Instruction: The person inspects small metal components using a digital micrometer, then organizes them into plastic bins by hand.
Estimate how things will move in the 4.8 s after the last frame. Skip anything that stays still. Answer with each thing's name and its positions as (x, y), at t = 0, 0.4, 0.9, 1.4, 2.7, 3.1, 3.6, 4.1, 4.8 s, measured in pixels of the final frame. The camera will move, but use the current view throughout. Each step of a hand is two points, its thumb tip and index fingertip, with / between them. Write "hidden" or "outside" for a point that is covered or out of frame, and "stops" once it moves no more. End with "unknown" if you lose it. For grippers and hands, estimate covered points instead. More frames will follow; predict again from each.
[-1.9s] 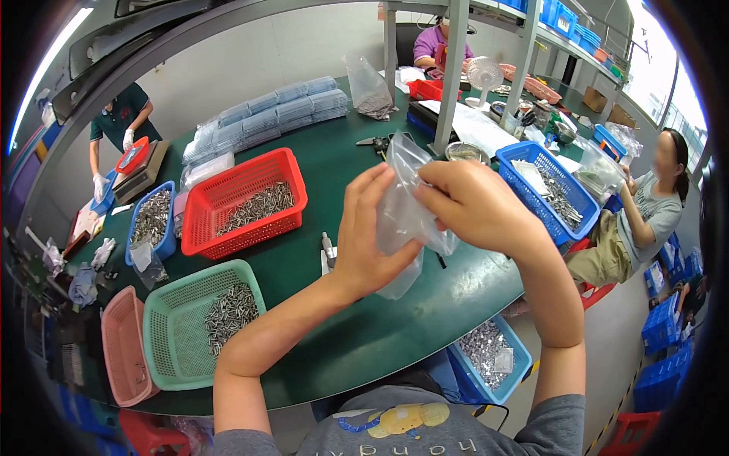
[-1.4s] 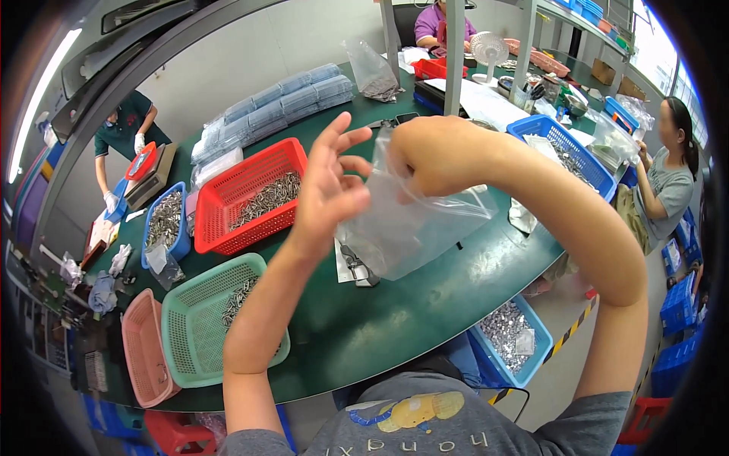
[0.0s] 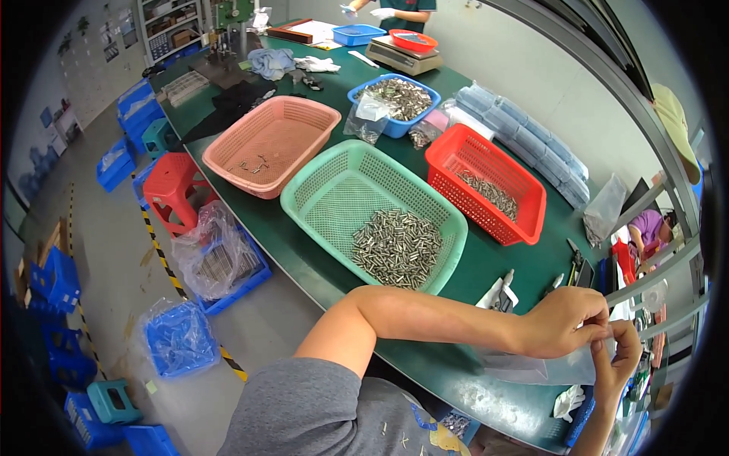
clear plastic zip bag: (541, 363) (507, 377) (476, 377) (469, 407) (404, 86) (380, 125) (375, 121) stops
pink plastic basket: (271, 145) (271, 145) (271, 145) (271, 145) (271, 145) (271, 145) (271, 145) (280, 87) (370, 89)
small bunch of metal pins: (253, 165) (253, 165) (253, 165) (253, 165) (253, 165) (253, 165) (253, 165) (259, 135) (386, 154)
left hand: (600, 337)/(593, 328) (533, 359)/(535, 353) (483, 367)/(481, 348) (456, 418)/(454, 405) (401, 45)/(397, 46) (361, 89)/(351, 69) (221, 169)/(227, 189) (252, 156)/(257, 152) (340, 161)/(351, 158)
right hand: (595, 342)/(604, 340) (554, 379)/(562, 377) (522, 397)/(528, 395) (529, 435)/(530, 432) (491, 398)/(495, 401) (497, 395)/(499, 398) (506, 394)/(502, 401) (495, 304)/(500, 293) (426, 136)/(436, 143)

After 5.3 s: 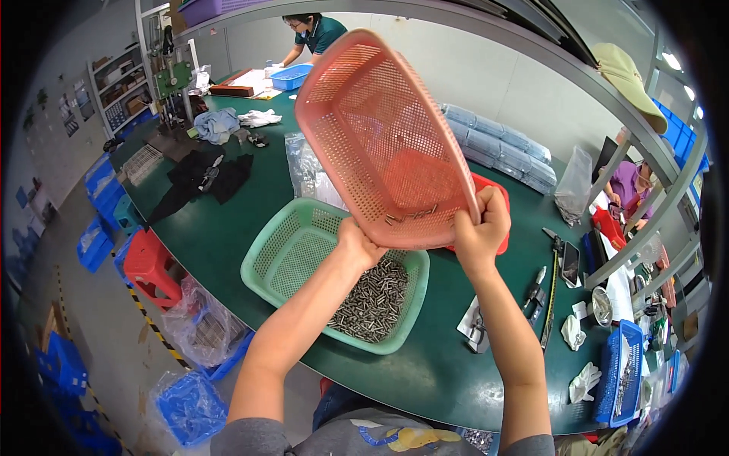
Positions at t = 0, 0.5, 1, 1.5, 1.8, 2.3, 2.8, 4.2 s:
pink plastic basket: (385, 142) (346, 150) (518, 197) (557, 221) (546, 214) (520, 205) (527, 200) (267, 180)
small bunch of metal pins: (410, 215) (370, 235) (325, 232) hidden hidden hidden hidden hidden
left hand: (358, 212)/(382, 215) (377, 203)/(393, 200) (319, 213)/(321, 220) (277, 219)/(280, 227) (281, 218)/(290, 219) (351, 246)/(341, 254) (350, 273)/(339, 273) (387, 266)/(373, 267)
right hand: (468, 209)/(478, 213) (430, 225)/(448, 242) (554, 270)/(564, 268) (565, 259)/(567, 259) (563, 253)/(561, 258) (551, 249)/(552, 255) (562, 253)/(560, 250) (279, 227)/(277, 227)

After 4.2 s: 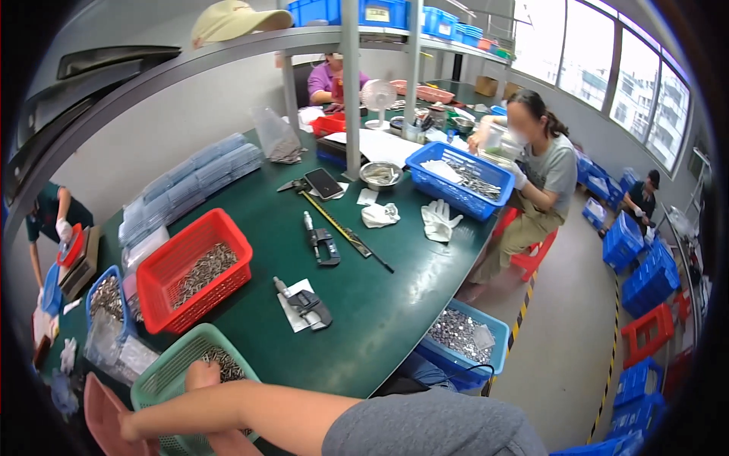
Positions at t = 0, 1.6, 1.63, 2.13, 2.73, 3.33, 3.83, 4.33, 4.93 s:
pink plastic basket: (112, 420) (119, 437) stops
gray digital micrometer: (304, 304) (304, 304) (291, 316) (278, 314) (294, 349) (286, 350) stops
white paper slip: (297, 304) (297, 304) (297, 304) (297, 304) (297, 304) (280, 314) (269, 279) (281, 244) (262, 259)
small white paper slip: (367, 197) (367, 197) (367, 197) (367, 197) (367, 197) (341, 208) (317, 234) (290, 255) (257, 271)
left hand: (211, 368)/(209, 379) (200, 384)/(198, 384) (201, 383)/(198, 384) (197, 384)/(196, 389) (282, 323)/(277, 322) (293, 328)/(276, 321) (276, 292)/(277, 284) (293, 263)/(282, 255) (264, 270)/(252, 264)
right hand: (151, 434)/(152, 434) (298, 315)/(293, 294) (295, 322)/(292, 295) (289, 329)/(288, 305) (298, 361)/(286, 337) (348, 207)/(348, 208) (322, 226)/(320, 235) (297, 259)/(305, 261) (300, 212)/(318, 192)

